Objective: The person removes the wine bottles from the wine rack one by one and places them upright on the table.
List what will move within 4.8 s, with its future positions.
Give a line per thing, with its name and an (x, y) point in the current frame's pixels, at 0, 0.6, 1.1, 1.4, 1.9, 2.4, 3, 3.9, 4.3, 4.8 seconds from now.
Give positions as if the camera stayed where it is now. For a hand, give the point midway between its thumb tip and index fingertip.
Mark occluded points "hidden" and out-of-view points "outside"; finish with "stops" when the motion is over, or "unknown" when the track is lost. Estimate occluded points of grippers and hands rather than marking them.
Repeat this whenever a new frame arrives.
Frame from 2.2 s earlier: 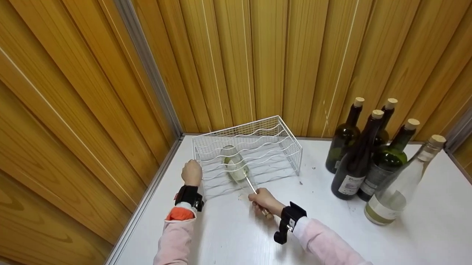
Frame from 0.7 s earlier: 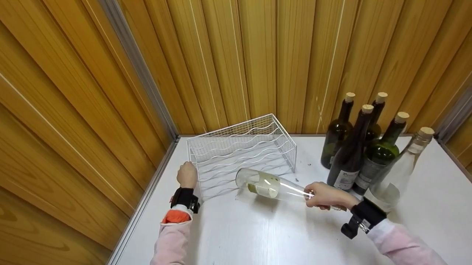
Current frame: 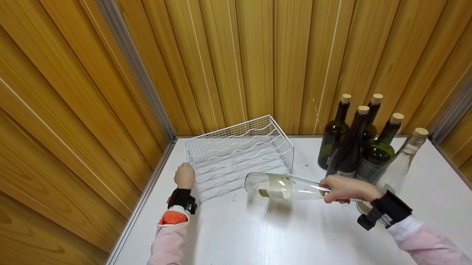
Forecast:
clear glass wine bottle: (291, 187) (294, 188) (294, 187) (294, 187) (294, 189) (293, 191) (292, 191) (290, 187) (288, 178) (289, 172)
left hand: (192, 172) (191, 165) (242, 157) (269, 177) (286, 187) (291, 192) (286, 198) (286, 195) (283, 189) (287, 185)
right hand: (330, 202) (333, 201) (334, 201) (334, 201) (334, 201) (333, 203) (330, 203) (320, 183) (327, 147) (341, 137)

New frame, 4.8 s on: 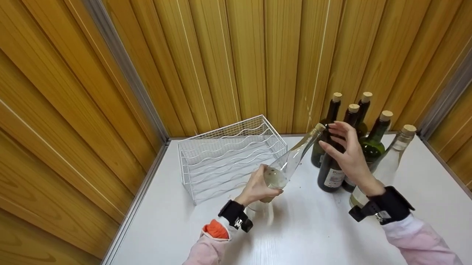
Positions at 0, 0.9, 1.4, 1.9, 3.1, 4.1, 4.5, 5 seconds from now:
clear glass wine bottle: (282, 171) (293, 178) (300, 184) (302, 186) (331, 182) (346, 181) stops
left hand: (281, 184) (296, 189) (304, 194) (307, 196) (291, 181) (288, 185) stops
right hand: (333, 135) (320, 138) (313, 137) (313, 142) (340, 144) (352, 148) stops

